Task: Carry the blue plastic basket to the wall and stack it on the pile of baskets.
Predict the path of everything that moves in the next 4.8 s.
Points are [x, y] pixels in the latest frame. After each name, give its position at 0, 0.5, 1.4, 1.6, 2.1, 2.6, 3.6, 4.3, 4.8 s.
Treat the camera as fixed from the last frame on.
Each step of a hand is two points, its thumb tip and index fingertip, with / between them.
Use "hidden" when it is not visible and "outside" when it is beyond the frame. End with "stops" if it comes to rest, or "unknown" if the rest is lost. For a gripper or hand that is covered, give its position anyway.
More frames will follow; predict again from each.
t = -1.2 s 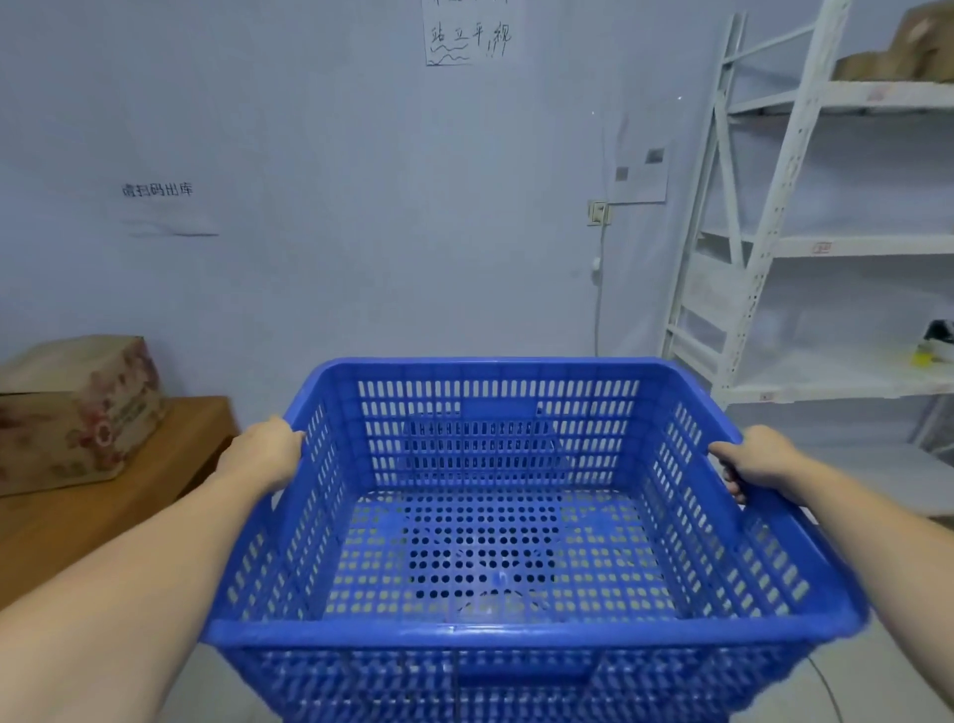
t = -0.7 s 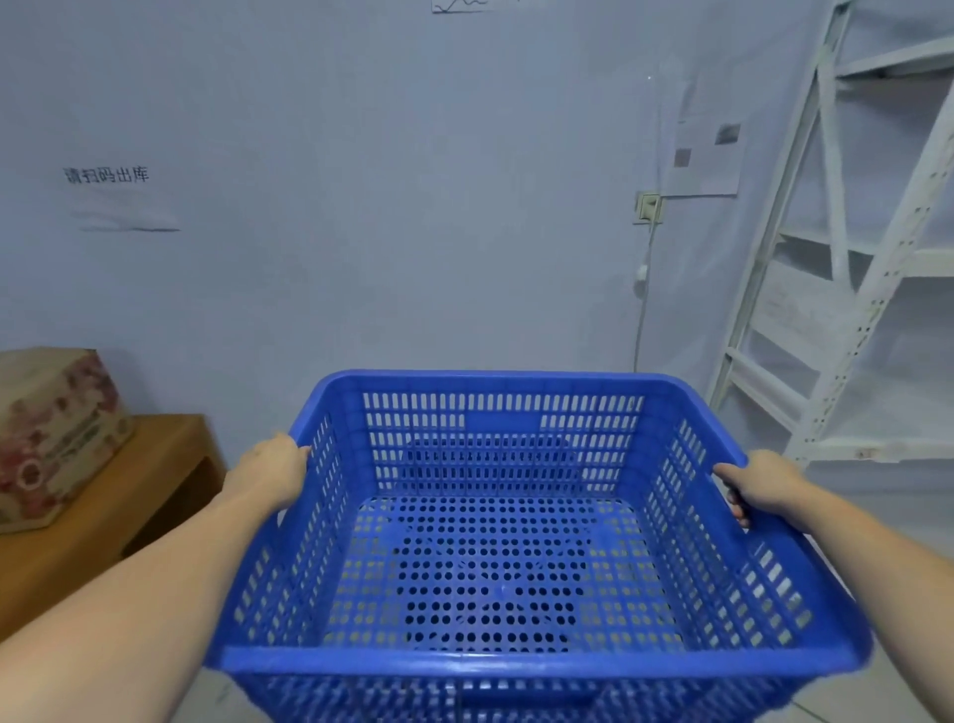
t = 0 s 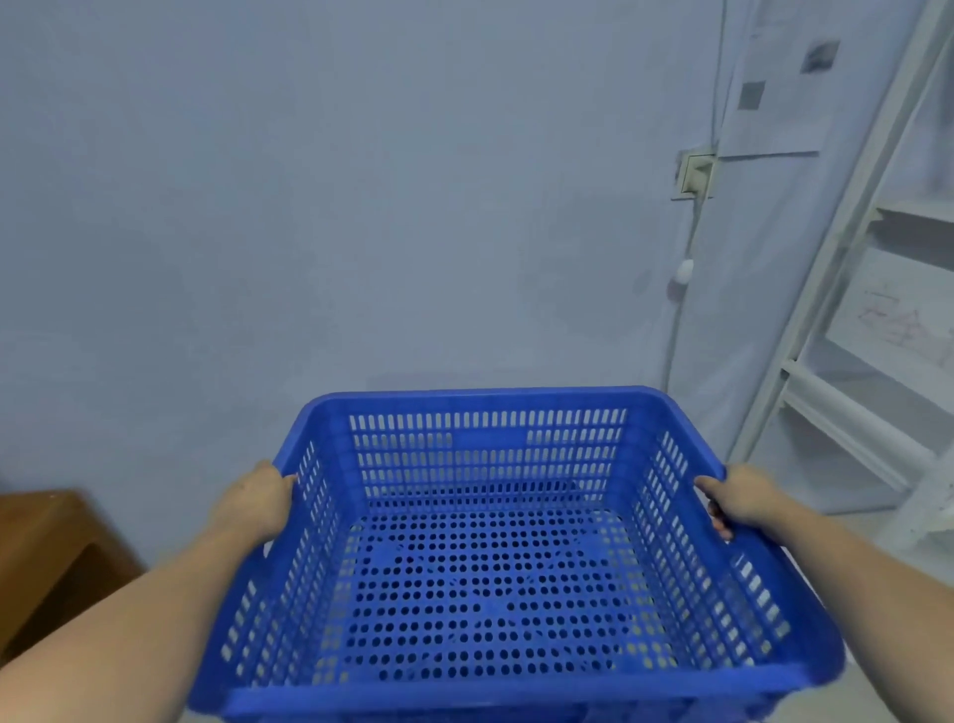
blue plastic basket: [501, 555] [488, 511] [478, 491] [477, 483] [490, 483] [482, 486] stops
left hand: [288, 476]/[268, 489] [329, 466]/[313, 477] [338, 454]/[324, 466] [339, 449]/[326, 460] [349, 458]/[338, 471] [343, 455]/[331, 467] stops
right hand: [703, 481]/[719, 519] [627, 452]/[641, 481] [599, 445]/[612, 465] [596, 437]/[609, 453] [607, 432]/[620, 453] [602, 441]/[616, 460] [595, 444]/[607, 464] stops

